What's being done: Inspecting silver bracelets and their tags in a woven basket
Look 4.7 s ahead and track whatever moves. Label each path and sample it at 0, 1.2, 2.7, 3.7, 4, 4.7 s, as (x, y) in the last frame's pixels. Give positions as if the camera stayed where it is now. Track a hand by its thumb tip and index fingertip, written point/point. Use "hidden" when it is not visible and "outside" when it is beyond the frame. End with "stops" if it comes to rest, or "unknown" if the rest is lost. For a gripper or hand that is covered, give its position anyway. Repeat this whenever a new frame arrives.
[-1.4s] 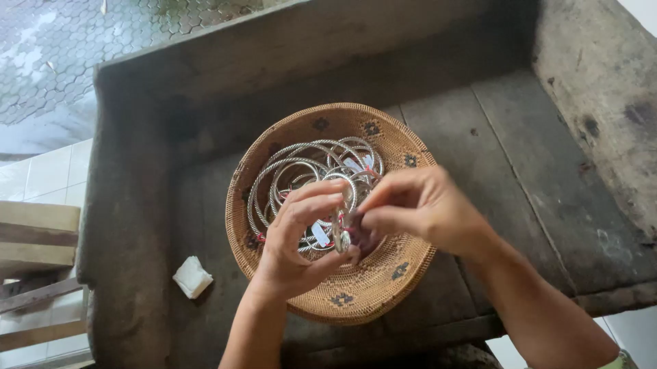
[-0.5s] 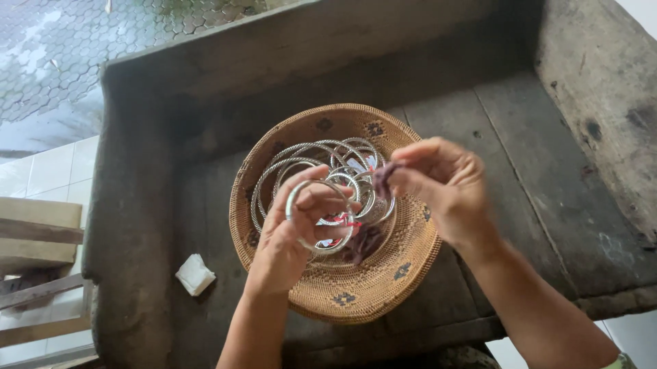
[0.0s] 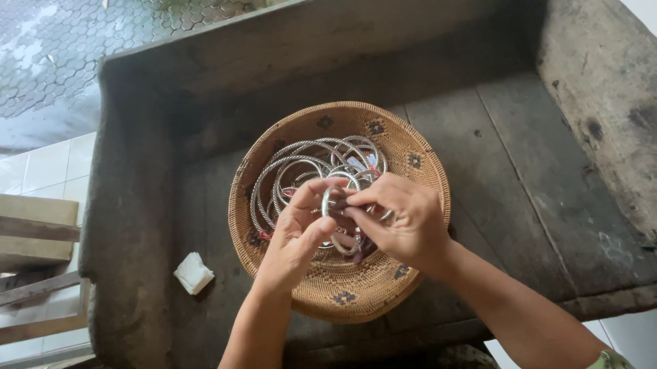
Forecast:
silver bangle with red string tag: (340, 219) (352, 217) (354, 222) (342, 231) (346, 218) (345, 231)
small maroon polishing cloth: (340, 203) (352, 210) (344, 235) (343, 209) (357, 200) (355, 206)
left hand: (330, 222)/(342, 180) (372, 258)/(346, 182) (370, 259)/(348, 183) (315, 207)/(356, 197) (365, 265)/(343, 171) (356, 280)/(354, 196)
right hand: (344, 205)/(346, 203) (347, 204)/(354, 202) (338, 237)/(346, 238) (349, 211)/(363, 213) (359, 199)/(371, 195) (352, 210)/(356, 216)

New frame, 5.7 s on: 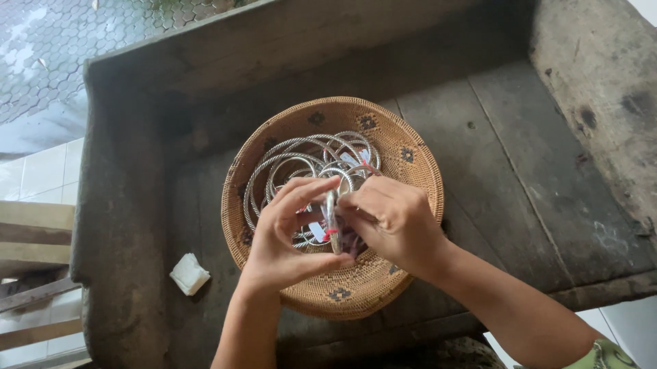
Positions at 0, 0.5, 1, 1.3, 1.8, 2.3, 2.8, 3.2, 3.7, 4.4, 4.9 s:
silver bangle with red string tag: (333, 221) (343, 223) (344, 205) (342, 200) (343, 203) (337, 209) (359, 198) (352, 197) (345, 208) (350, 210) (349, 204)
small maroon polishing cloth: (343, 217) (338, 236) (358, 196) (364, 180) (349, 181) (354, 177) (358, 174) (357, 179) hidden hidden hidden
left hand: (355, 266)/(335, 178) (358, 267)/(346, 184) (349, 234)/(336, 171) (365, 229)/(323, 161) (338, 206)/(352, 200) (343, 214)/(349, 221) (355, 223)/(358, 222) (356, 230)/(358, 230) (342, 224)/(351, 239) (340, 224)/(359, 239) (341, 223)/(345, 232)
right hand: (340, 207)/(341, 206) (342, 245)/(331, 241) (361, 187)/(359, 179) (356, 189)/(360, 174) (351, 180)/(348, 170) (349, 199)/(329, 197) (358, 174)/(350, 161) (356, 183)/(350, 185) (345, 217)/(324, 197) (359, 199)/(335, 186) (356, 189)/(341, 180)

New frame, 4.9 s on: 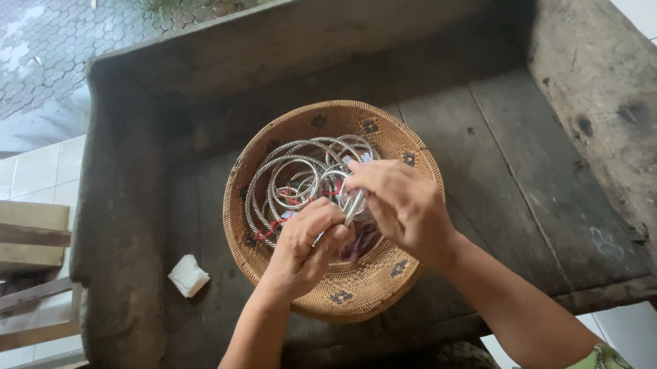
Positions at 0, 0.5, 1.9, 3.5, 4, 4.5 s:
silver bangle with red string tag: (353, 208) (327, 195) (315, 198) (351, 216) (369, 283) (363, 287)
small maroon polishing cloth: hidden (358, 200) (365, 183) (339, 201) (360, 234) (355, 234)
left hand: (345, 227)/(348, 236) (297, 190)/(324, 180) (276, 179)/(316, 160) (356, 246)/(348, 175) (337, 358)/outside unknown
right hand: (360, 193)/(345, 184) (361, 207)/(342, 206) (362, 193)/(352, 180) (349, 199)/(350, 193) (377, 240)/(395, 225) (364, 233)/(390, 225)

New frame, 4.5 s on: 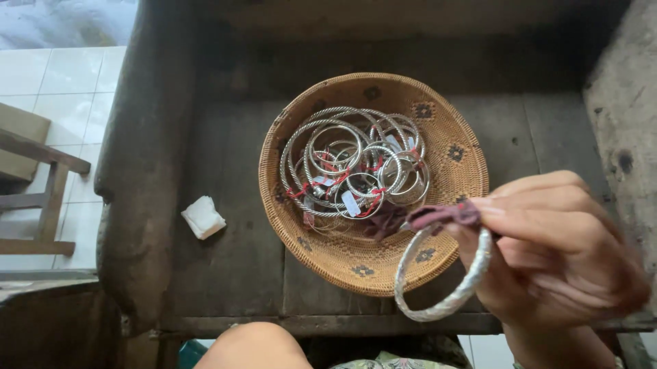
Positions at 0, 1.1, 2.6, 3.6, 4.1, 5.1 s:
silver bangle with red string tag: (442, 270) (427, 227) (394, 183) (385, 203) (399, 194) (389, 193)
small maroon polishing cloth: (443, 215) (429, 182) (387, 171) (381, 184) (386, 178) (386, 173)
right hand: (455, 216)/(490, 214) (444, 186)/(466, 183) (400, 171)/(399, 156) (386, 203)/(387, 194) (397, 175)/(397, 173) (394, 188)/(399, 173)

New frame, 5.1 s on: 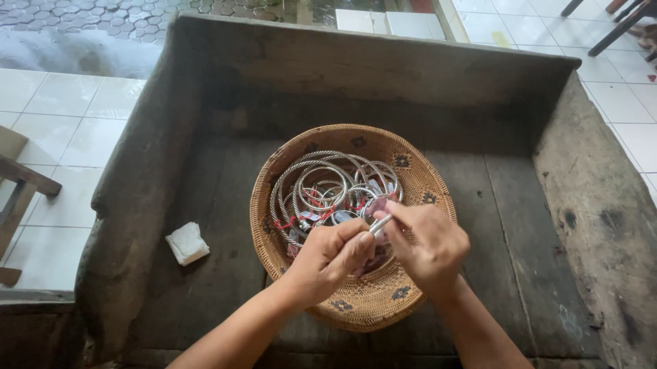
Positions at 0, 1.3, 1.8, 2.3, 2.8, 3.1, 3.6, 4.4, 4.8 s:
silver bangle with red string tag: (379, 225) (365, 205) (385, 225) (380, 233) (386, 217) (378, 231) (380, 230) (381, 244) (377, 228)
small maroon polishing cloth: (377, 208) (396, 200) (373, 212) (384, 214) (395, 205) (393, 219) (384, 212) (361, 226) (387, 218)
left hand: (371, 240)/(361, 262) (345, 216)/(352, 236) (387, 254)/(374, 265) (374, 245)/(360, 272) (375, 238)/(369, 268) (366, 233)/(349, 266) (370, 240)/(352, 265) (387, 277)/(370, 283) (368, 246)/(349, 276)
right hand: (383, 222)/(388, 209) (406, 198)/(406, 191) (375, 216)/(398, 216) (390, 237)/(384, 215) (390, 208)/(390, 205) (384, 218)/(387, 206) (387, 219)/(387, 206) (364, 229)/(358, 225) (388, 216)/(384, 203)

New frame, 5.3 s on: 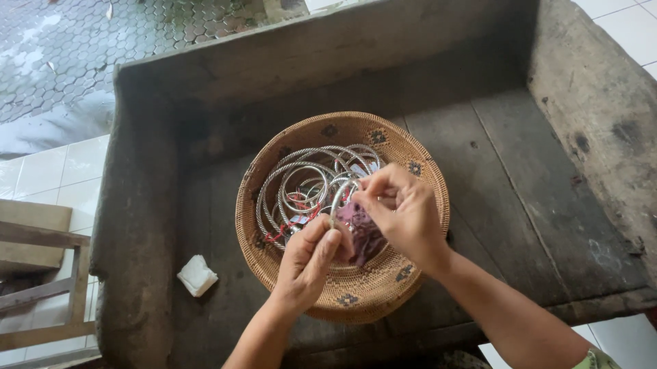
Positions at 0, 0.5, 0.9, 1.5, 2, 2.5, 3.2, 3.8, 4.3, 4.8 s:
silver bangle with red string tag: (348, 208) (321, 197) (319, 205) (340, 227) (349, 213) (346, 222) (352, 215) (352, 210) (346, 224) (348, 216)
small maroon polishing cloth: (354, 213) (335, 231) (333, 210) (327, 210) (355, 199) (337, 195) (357, 201) (363, 197) (350, 205) (361, 200)
left hand: (335, 234)/(348, 252) (301, 223)/(318, 239) (292, 212)/(305, 228) (330, 233)/(332, 257) (338, 237)/(346, 258) (340, 244)/(339, 260) (340, 246)/(344, 264) (337, 234)/(352, 256) (340, 237)/(346, 262) (334, 232)/(338, 257)
right hand: (356, 197)/(365, 198) (340, 235)/(323, 215) (343, 217)/(331, 210) (348, 220)/(334, 200) (359, 199)/(350, 187) (351, 216)/(340, 199) (358, 202)/(341, 199) (366, 195)/(352, 189) (349, 219)/(336, 201) (364, 197)/(350, 188)

